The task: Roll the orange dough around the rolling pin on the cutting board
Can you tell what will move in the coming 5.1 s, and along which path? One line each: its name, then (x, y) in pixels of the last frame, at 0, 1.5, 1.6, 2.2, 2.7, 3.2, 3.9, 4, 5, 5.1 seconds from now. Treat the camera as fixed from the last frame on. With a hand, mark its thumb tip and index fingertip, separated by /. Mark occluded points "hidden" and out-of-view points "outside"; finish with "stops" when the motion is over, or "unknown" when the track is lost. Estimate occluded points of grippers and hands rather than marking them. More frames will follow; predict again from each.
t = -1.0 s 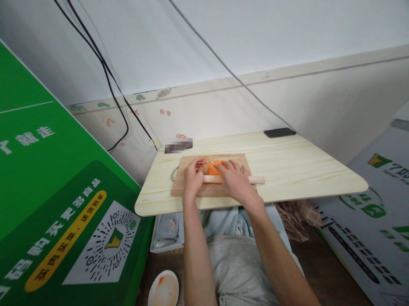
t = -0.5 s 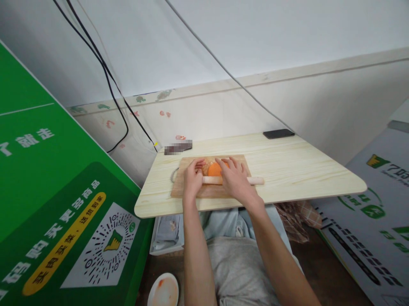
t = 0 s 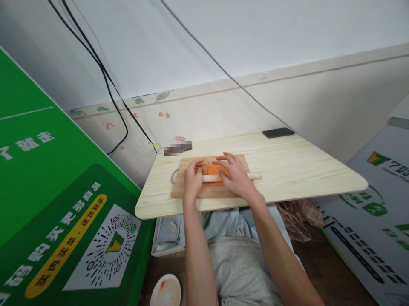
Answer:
right hand: (224, 172)/(212, 163) (221, 170)/(216, 161) (220, 169)/(216, 162) (220, 169)/(216, 170) (217, 168)/(215, 166) (215, 168)/(215, 166) stops

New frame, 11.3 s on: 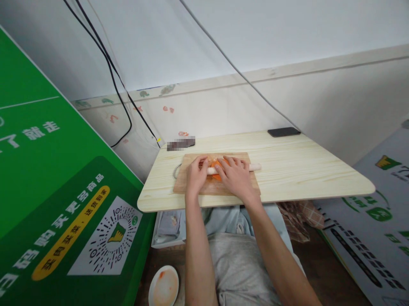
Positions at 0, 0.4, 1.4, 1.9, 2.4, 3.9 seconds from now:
right hand: (218, 166)/(218, 162) (218, 164)/(217, 164) (228, 171)/(217, 168) (226, 169)/(216, 166) (226, 170)/(215, 168) (232, 174)/(215, 168)

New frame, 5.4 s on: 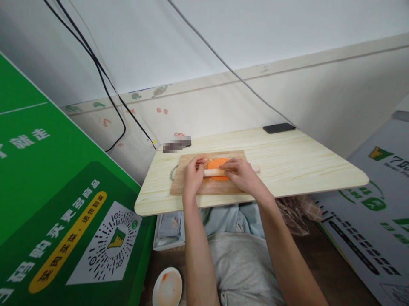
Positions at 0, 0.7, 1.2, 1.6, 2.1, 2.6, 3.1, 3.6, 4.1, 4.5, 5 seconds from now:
right hand: (227, 170)/(218, 168) (227, 170)/(217, 168) (229, 170)/(218, 169) (229, 170)/(218, 169) (228, 169)/(218, 169) (228, 169)/(217, 169) (228, 168)/(217, 168) (228, 167)/(217, 168) (228, 167)/(218, 167) (227, 166)/(217, 166) (227, 165)/(216, 156)

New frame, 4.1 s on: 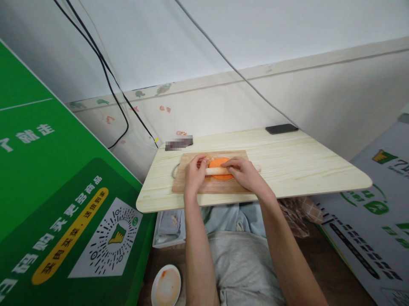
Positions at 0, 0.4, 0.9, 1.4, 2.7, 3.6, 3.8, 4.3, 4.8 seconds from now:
wooden rolling pin: (230, 171) (230, 171) (230, 170) (233, 176) (230, 167) (229, 165) (227, 162) (229, 165) (229, 169)
right hand: (229, 168)/(219, 167) (228, 167)/(218, 166) (228, 165)/(218, 157) (230, 176)/(218, 173) (214, 163)/(215, 160) (210, 162)/(211, 162) (209, 157)/(211, 162) (209, 162)/(208, 162) (226, 173)/(211, 167)

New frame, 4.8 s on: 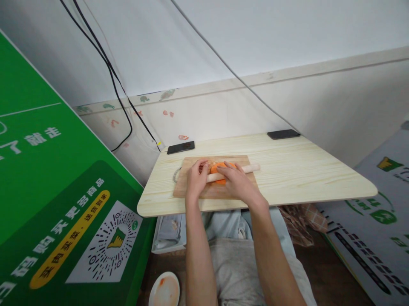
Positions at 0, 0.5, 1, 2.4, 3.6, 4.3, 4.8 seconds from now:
wooden rolling pin: (231, 173) (232, 172) (233, 173) (232, 169) (228, 168) (225, 168) (224, 167)
left hand: (207, 164)/(209, 161) (207, 164)/(210, 162) (207, 163)/(210, 161) (207, 163)/(210, 161) (187, 152)/(190, 148) (194, 151)/(192, 145) (206, 158)/(208, 158)
right hand: (228, 177)/(212, 171) (226, 172)/(212, 172) (228, 172)/(213, 168) (226, 167)/(216, 163) (211, 168)/(213, 164) stops

